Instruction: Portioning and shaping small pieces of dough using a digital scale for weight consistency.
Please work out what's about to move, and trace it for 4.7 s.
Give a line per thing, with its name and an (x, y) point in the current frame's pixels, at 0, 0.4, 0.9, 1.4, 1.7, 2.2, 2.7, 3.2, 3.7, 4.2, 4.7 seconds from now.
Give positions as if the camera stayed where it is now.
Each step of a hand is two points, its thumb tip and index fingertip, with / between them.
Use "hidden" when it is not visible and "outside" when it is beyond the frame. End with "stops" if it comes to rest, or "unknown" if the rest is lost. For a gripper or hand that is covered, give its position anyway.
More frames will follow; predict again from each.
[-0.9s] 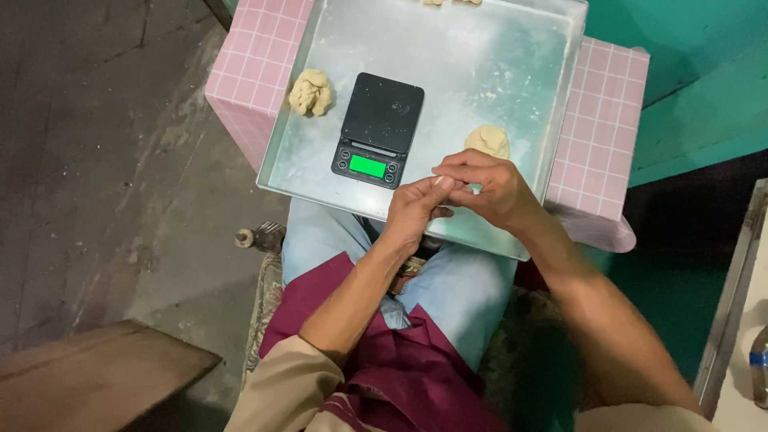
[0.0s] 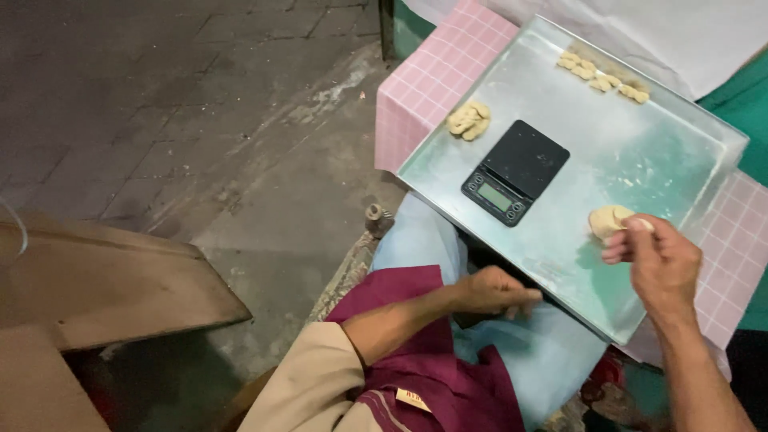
small dough piece: (646, 224) (657, 236) (628, 249) (585, 260) (591, 259) hidden hidden hidden hidden (500, 290) (503, 280)
left hand: (537, 298)/(527, 316) (509, 284)/(504, 300) (499, 272)/(499, 285) (506, 281)/(503, 287) (510, 285)/(508, 290) (509, 288)/(508, 294) (504, 289)/(500, 296) (508, 288)/(508, 292) (506, 290)/(505, 289) (493, 275)/(504, 274) (501, 276)/(503, 270)
right hand: (634, 223)/(621, 220) (638, 232)/(632, 232) (616, 235)/(611, 235) (600, 261)/(574, 253) (580, 252)/(581, 245) (535, 234)/(532, 220) (511, 223)/(509, 221) (582, 230)/(566, 235) (542, 254)/(531, 262) (501, 291)/(503, 282) (500, 285)/(507, 279)

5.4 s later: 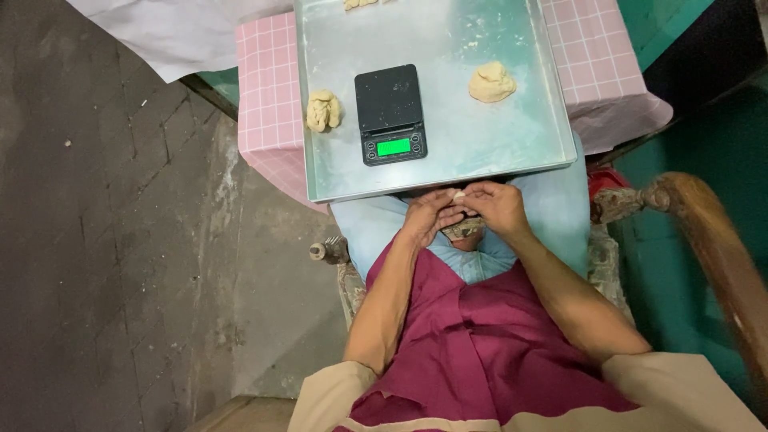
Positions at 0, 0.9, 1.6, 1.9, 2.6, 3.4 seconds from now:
small dough piece: (458, 196) (458, 195) (459, 194) (459, 190) (456, 197) (465, 139)
left hand: (455, 192)/(457, 193) (451, 192)/(452, 191) (453, 193)/(457, 189) (455, 194)/(457, 191) (456, 192)/(460, 199) (403, 200)/(364, 146)
right hand: (459, 199)/(464, 191) (460, 202)/(463, 189) (461, 198)/(462, 188) (459, 196)/(463, 187) (452, 205)/(455, 189) (460, 145)/(472, 129)

